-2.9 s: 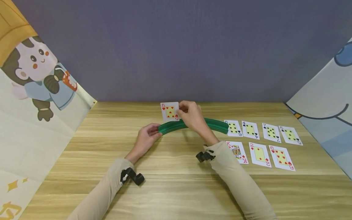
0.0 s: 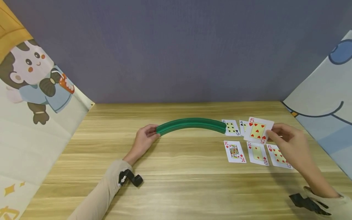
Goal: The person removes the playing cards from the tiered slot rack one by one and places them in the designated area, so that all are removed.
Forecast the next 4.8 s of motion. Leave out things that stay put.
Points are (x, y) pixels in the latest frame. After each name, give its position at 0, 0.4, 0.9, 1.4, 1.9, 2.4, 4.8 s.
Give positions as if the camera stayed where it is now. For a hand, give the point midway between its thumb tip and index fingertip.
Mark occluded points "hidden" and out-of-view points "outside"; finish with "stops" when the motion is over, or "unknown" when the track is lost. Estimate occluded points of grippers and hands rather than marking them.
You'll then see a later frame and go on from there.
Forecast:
five of hearts playing card: (258, 131) (266, 131) (279, 134) (287, 137) (294, 139) (300, 146) hidden
right hand: (270, 132) (280, 132) (292, 134) (302, 136) (311, 139) (316, 145) unknown

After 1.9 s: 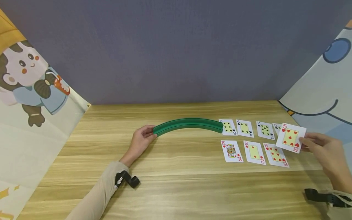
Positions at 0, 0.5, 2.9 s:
five of hearts playing card: (290, 138) (296, 144) hidden
right hand: (307, 137) (312, 143) unknown

